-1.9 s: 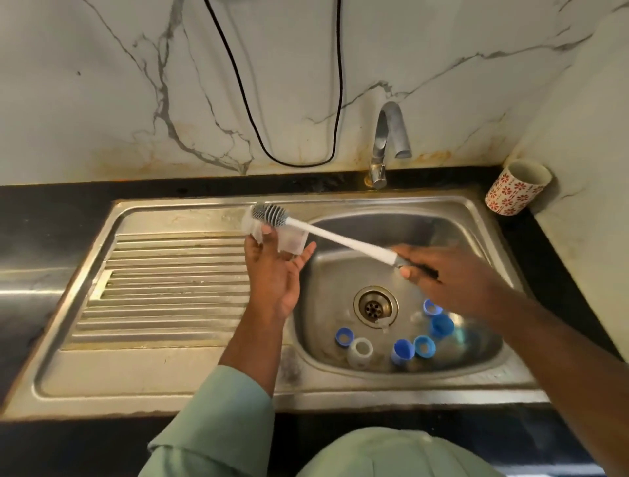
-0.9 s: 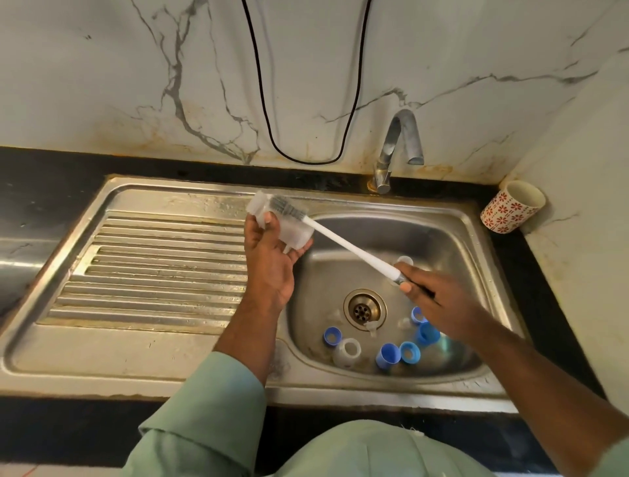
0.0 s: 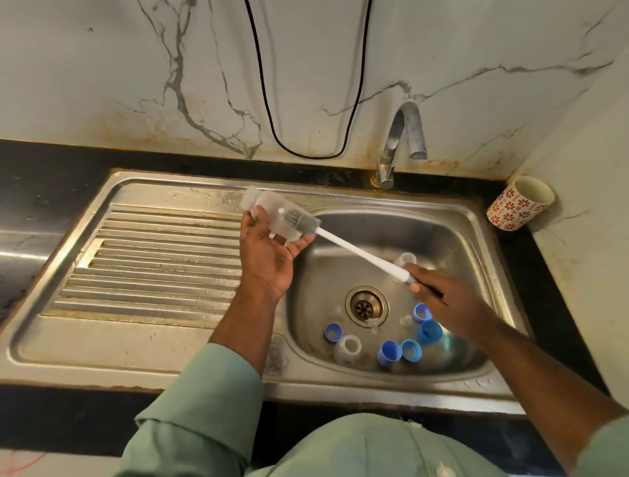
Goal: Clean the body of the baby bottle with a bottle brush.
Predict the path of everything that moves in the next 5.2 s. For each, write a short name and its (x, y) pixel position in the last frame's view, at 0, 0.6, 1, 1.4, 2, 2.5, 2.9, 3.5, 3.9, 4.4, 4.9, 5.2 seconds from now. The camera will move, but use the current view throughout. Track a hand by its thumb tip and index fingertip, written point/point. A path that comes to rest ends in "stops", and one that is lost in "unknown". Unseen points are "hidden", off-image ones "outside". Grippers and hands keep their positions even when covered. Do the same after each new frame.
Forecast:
white and grey bottle brush: (375, 261) (376, 270) (350, 255) (351, 256) (337, 252) (335, 260) (346, 264) (379, 249) (379, 251) (373, 256) (378, 262) (371, 269)
plain translucent baby bottle: (278, 213) (267, 214) (263, 212) (259, 208) (250, 192) (271, 216) (277, 216) (329, 196) (323, 202) (321, 207) (325, 217) (317, 219)
left hand: (265, 210)/(270, 203) (252, 210)/(255, 204) (242, 207)/(256, 203) (238, 196)/(249, 198) (236, 171)/(246, 186) (254, 198)/(269, 207) (273, 194)/(276, 209) (328, 170)/(318, 185) (329, 178)/(316, 193) (327, 189)/(322, 200) (330, 198)/(321, 206) (320, 198)/(317, 209)
right hand: (412, 285)/(400, 265) (411, 287)/(398, 269) (390, 281)/(380, 262) (389, 288)/(373, 277) (364, 280)/(356, 257) (363, 287)/(355, 273) (366, 290)/(362, 299) (394, 276)/(389, 272) (396, 277)/(389, 278) (392, 281)/(388, 285) (396, 289)/(390, 288) (389, 294)/(382, 296)

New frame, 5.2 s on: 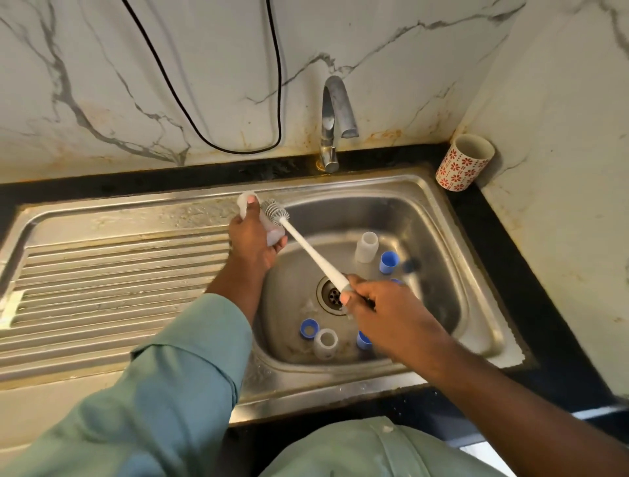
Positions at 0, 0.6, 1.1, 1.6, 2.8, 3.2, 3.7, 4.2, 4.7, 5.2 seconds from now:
white and grey bottle brush: (323, 264) (321, 255) (328, 246) (323, 251) (322, 252) (319, 262) (326, 250) (321, 267) (310, 249) (312, 245)
plain translucent baby bottle: (263, 218) (262, 208) (281, 215) (261, 205) (278, 221) (259, 221) (282, 222) (251, 211) (256, 209) (264, 214)
left hand: (260, 197)/(261, 208) (244, 190)/(257, 202) (269, 188)/(270, 205) (263, 187)/(252, 204) (269, 202)/(272, 217) (253, 200)/(255, 217) (274, 206)/(274, 219) (246, 192)/(250, 208) (249, 180)/(253, 202) (253, 197)/(259, 213)
right hand: (346, 287)/(341, 289) (343, 284)/(337, 272) (348, 275)/(344, 260) (343, 278)/(338, 266) (344, 278)/(338, 275) (342, 289)/(337, 285) (342, 274)/(338, 274) (340, 293)/(332, 285) (330, 274)/(326, 261) (333, 270)/(326, 273)

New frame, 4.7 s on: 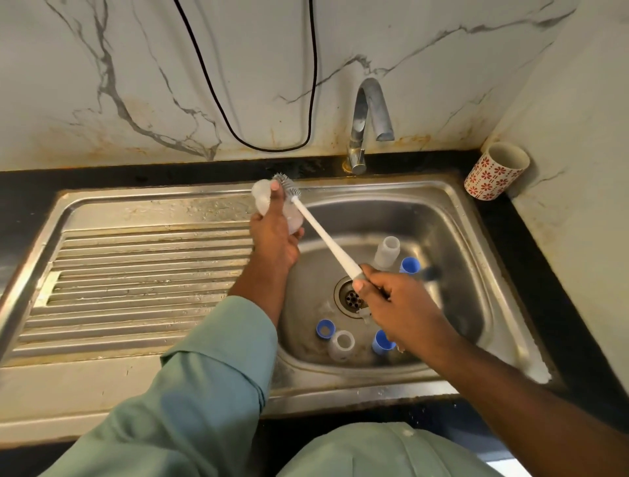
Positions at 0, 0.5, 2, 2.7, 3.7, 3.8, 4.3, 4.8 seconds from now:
white and grey bottle brush: (337, 251) (339, 246) (340, 244) (344, 246) (365, 243) (362, 249) (352, 243) (332, 211)
plain translucent baby bottle: (283, 208) (291, 213) (277, 198) (274, 194) (284, 190) (273, 192) (270, 189) (273, 184)
left hand: (279, 179)/(280, 200) (281, 196)/(284, 211) (266, 175)/(283, 188) (276, 177)/(262, 200) (284, 174)/(283, 190) (273, 173)/(274, 191) (268, 169)/(270, 188) (266, 163)/(272, 182)
right hand: (357, 277)/(351, 263) (359, 273)/(352, 275) (361, 270)/(352, 276) (360, 274)/(352, 287) (385, 273)/(373, 268) (385, 277)/(373, 273) (372, 268)/(366, 274) (348, 235)/(342, 250)

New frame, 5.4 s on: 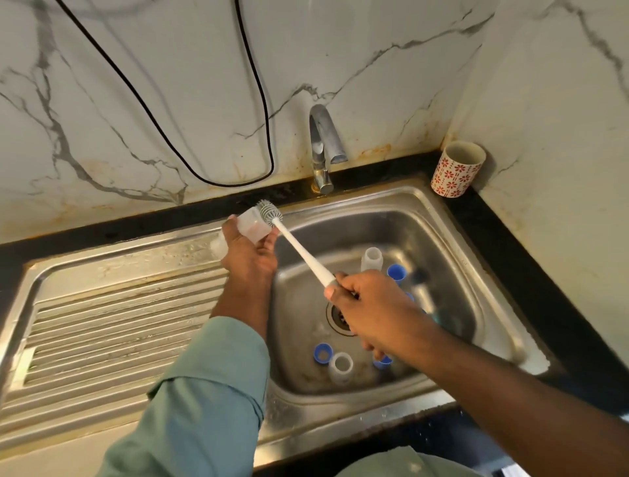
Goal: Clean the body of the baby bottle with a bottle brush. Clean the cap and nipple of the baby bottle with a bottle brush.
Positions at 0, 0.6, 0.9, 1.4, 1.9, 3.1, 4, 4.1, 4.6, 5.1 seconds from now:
white and grey bottle brush: (313, 262) (329, 283) (344, 281) (354, 278) (364, 286) (372, 290) (370, 293) (366, 288) (351, 295) (356, 307)
plain translucent baby bottle: (245, 230) (257, 241) (268, 236) (285, 241) (300, 265) (289, 290) stops
translucent baby bottle with blue print: (341, 368) (341, 368) (341, 368) (341, 368) (341, 368) hidden (253, 273) (257, 272) (275, 272) (284, 265)
left hand: (239, 208)/(242, 226) (258, 221)/(257, 241) (264, 216)/(270, 234) (283, 223)/(285, 235) (302, 276)/(296, 250) (360, 363)/(343, 354) (251, 261)/(246, 265) (256, 263)/(250, 266) (268, 255)/(266, 260) (285, 256)/(266, 251)
right hand: (329, 284)/(329, 299) (342, 302)/(338, 304) (363, 304)/(354, 305) (367, 302)/(361, 305) (378, 300)/(377, 312) (384, 304)/(390, 316) (413, 306)/(392, 273) (407, 301)/(384, 268) (392, 315)/(378, 287) (394, 325)/(384, 328)

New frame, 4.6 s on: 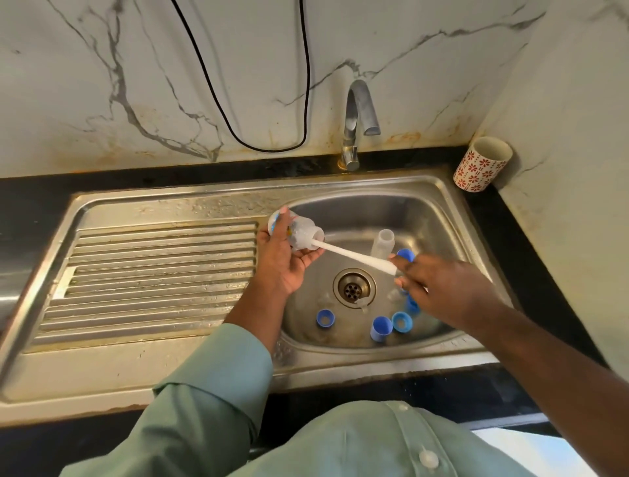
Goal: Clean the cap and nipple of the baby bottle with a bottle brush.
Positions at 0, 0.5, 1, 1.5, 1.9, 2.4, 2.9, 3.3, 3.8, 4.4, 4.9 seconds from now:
white and grey bottle brush: (364, 259) (367, 266) (339, 280) (339, 260) (339, 254) (351, 236) (364, 234) (365, 241) (353, 256) (356, 253) (362, 246)
translucent baby bottle with blue print: (297, 230) (308, 222) (279, 236) (278, 213) (284, 208) (283, 207) (295, 207) (301, 201) (296, 208) (291, 204) (296, 207)
left hand: (293, 213)/(289, 220) (310, 214)/(292, 208) (274, 224)/(266, 225) (277, 203)/(263, 198) (283, 191)/(274, 196) (285, 195)/(273, 196) (295, 193)/(283, 197) (305, 193)/(287, 189) (277, 192)/(301, 194) (260, 196)/(288, 186) (262, 168)/(283, 193)
right hand: (398, 279)/(389, 255) (399, 285)/(389, 289) (369, 296)/(362, 305) (366, 277)/(357, 278) (360, 278)/(360, 297) (378, 255)/(372, 252) (390, 257)/(385, 253) (385, 265)/(385, 265) (379, 274)/(375, 285) (381, 274)/(370, 274) (387, 260)/(379, 255)

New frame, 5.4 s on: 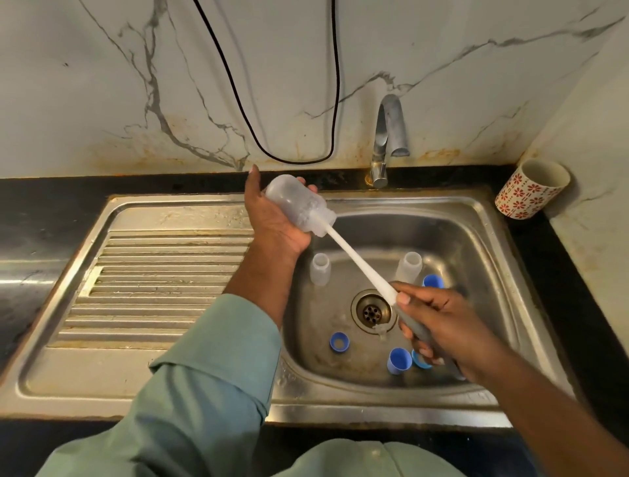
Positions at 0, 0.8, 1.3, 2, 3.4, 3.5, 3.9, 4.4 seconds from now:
white and grey bottle brush: (369, 271) (376, 242) (368, 252) (361, 225) (371, 250) (355, 268) (407, 195) (351, 266)
translucent baby bottle with blue print: (299, 205) (297, 187) (280, 203) (265, 204) (282, 211) (272, 216) (304, 237) (269, 215)
left hand: (263, 164)/(298, 179) (270, 129)/(291, 161) (239, 179)/(267, 189) (249, 158)/(253, 172) (263, 193)/(265, 192) (252, 193)/(255, 191) (290, 206)/(301, 214) (252, 192)/(255, 191)
right hand: (395, 299)/(380, 291) (406, 260)/(407, 281) (396, 285)/(399, 271) (415, 240)/(416, 226) (414, 274)/(412, 302) (396, 295)/(397, 336) (473, 171)/(477, 152) (390, 305)/(400, 340)

